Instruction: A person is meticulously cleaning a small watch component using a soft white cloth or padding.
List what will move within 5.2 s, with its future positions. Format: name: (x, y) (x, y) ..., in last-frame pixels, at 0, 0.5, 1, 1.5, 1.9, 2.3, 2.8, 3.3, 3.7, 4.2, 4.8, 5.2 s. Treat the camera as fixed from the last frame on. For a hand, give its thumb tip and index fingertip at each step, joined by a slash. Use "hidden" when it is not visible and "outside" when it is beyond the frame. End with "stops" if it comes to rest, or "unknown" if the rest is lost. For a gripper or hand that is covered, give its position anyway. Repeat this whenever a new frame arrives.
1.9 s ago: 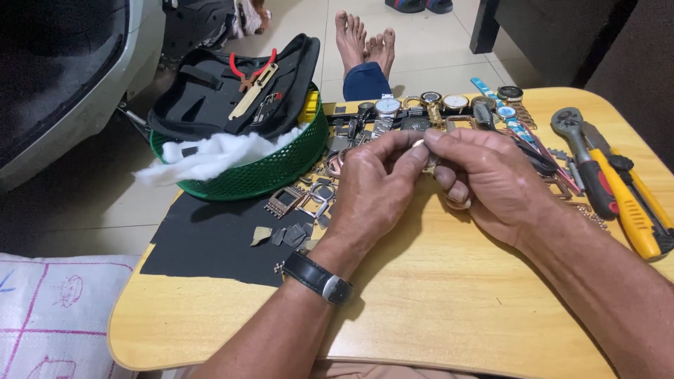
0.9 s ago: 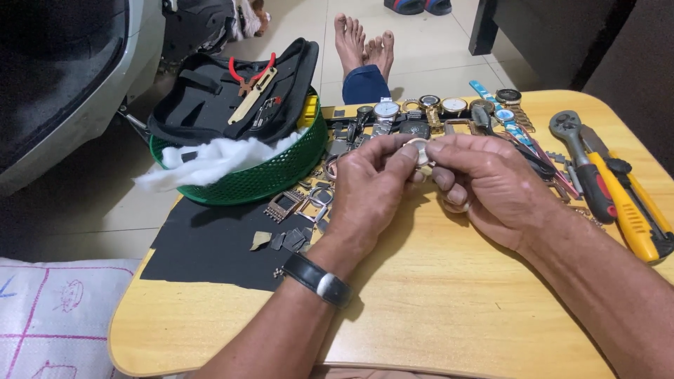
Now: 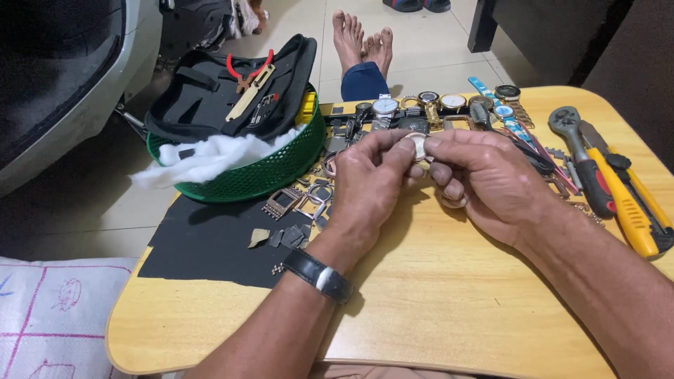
small round metal watch case: (417, 146) (418, 146) (401, 137) (409, 141) (411, 148) (418, 150) (422, 151) (423, 155) (420, 155) stops
left hand: (405, 142)/(407, 135) (404, 144)/(409, 136) (389, 135)/(390, 129) (400, 140)/(400, 134) (403, 142)/(414, 138) (414, 146)/(418, 135) (417, 149)/(423, 133) (418, 152)/(421, 142) (416, 151)/(421, 141) (413, 150)/(418, 140) (412, 150)/(417, 139) (406, 149)/(409, 140)
right hand: (434, 139)/(426, 146) (434, 139)/(428, 147) (444, 130)/(437, 139) (436, 130)/(432, 142) (431, 134)/(435, 150) (429, 137)/(432, 149) (432, 135)/(433, 148) (430, 134)/(431, 148) (428, 138)/(427, 151) (430, 133)/(429, 148) (430, 131)/(432, 149) (432, 140)/(428, 148)

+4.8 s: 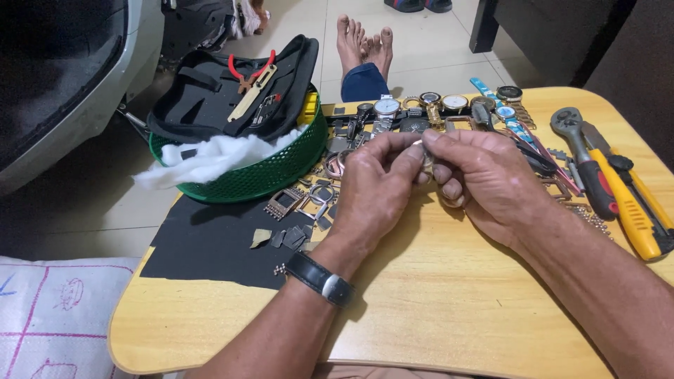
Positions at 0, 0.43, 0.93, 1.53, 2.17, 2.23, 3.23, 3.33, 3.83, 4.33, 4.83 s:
left hand: (414, 152)/(420, 141) (409, 150)/(411, 142) (405, 146)/(410, 139) (410, 147)/(413, 139) (408, 147)/(413, 139) (411, 148)/(415, 140) (415, 149)/(418, 138) (404, 144)/(406, 132) (416, 144)/(420, 139) (413, 150)/(434, 172) (419, 147)/(437, 173)
right hand: (433, 132)/(434, 151) (435, 141)/(430, 150) (431, 141)/(429, 148) (437, 140)/(431, 147) (434, 138)/(434, 149) (432, 136)/(434, 150) (432, 134)/(431, 149) (433, 141)/(430, 150) (434, 137)/(432, 139) (436, 136)/(435, 136) (438, 135)/(437, 132)

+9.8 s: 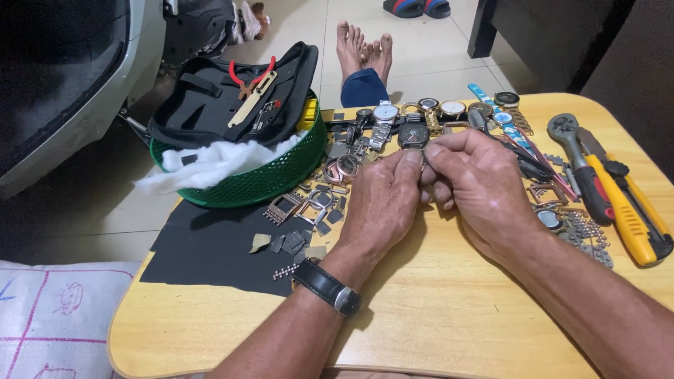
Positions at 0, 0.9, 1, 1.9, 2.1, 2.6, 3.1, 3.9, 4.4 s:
small round metal watch case: (424, 161) (423, 161) (423, 161) (422, 159) (420, 158) (418, 158) (408, 158) (411, 159) (416, 161)
left hand: (412, 155)/(434, 184) (410, 156)/(432, 183) (408, 154)/(433, 182) (414, 161)/(422, 151) (410, 161)/(418, 153) (411, 159)/(411, 145) (412, 160)/(401, 145) (414, 160)/(406, 147) (398, 144)/(408, 154)

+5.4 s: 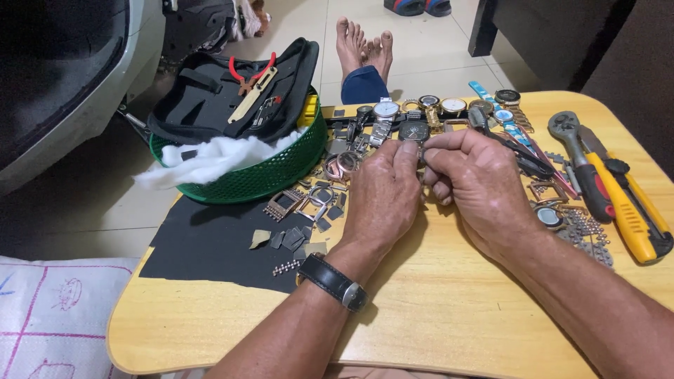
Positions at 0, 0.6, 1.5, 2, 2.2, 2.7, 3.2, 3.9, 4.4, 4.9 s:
right hand: (429, 155)/(430, 146) (436, 151)/(435, 141) (436, 153)/(434, 143) (443, 143)/(441, 136) (436, 150)/(435, 141) (442, 142)/(441, 133) (440, 140)/(439, 132) (437, 146)/(436, 139) (428, 149)/(427, 141) (435, 141)/(434, 132)

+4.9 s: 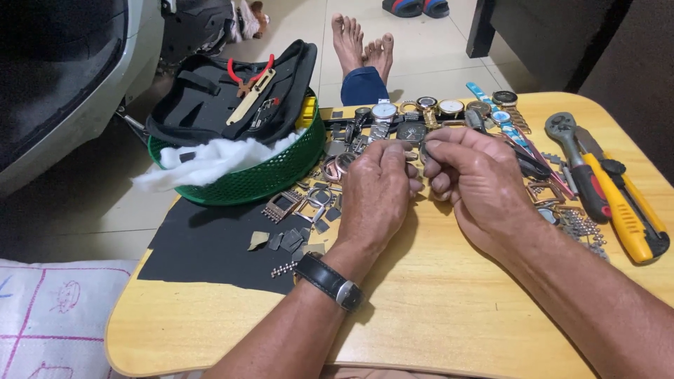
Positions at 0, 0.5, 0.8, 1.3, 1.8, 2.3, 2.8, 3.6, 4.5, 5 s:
small dark sandpaper piece: (423, 149) (417, 153) (413, 154) (413, 156) (413, 159) (413, 159) (416, 155) stops
left hand: (390, 149)/(407, 149) (387, 152)/(398, 144) (389, 155)/(401, 146) (390, 160)/(400, 144) (391, 163)/(401, 148) (392, 159)/(402, 149) (392, 161)/(402, 148) (392, 162)/(402, 149) (394, 159)/(409, 146) (397, 158)/(411, 148)
right hand: (433, 143)/(432, 134) (425, 148)/(422, 137) (418, 154)/(416, 140) (419, 157)/(415, 143) (419, 159)/(413, 146) (418, 158)/(416, 147) (421, 155)/(418, 143) (425, 154)/(423, 142) (423, 148)/(420, 137) (427, 149)/(419, 134)

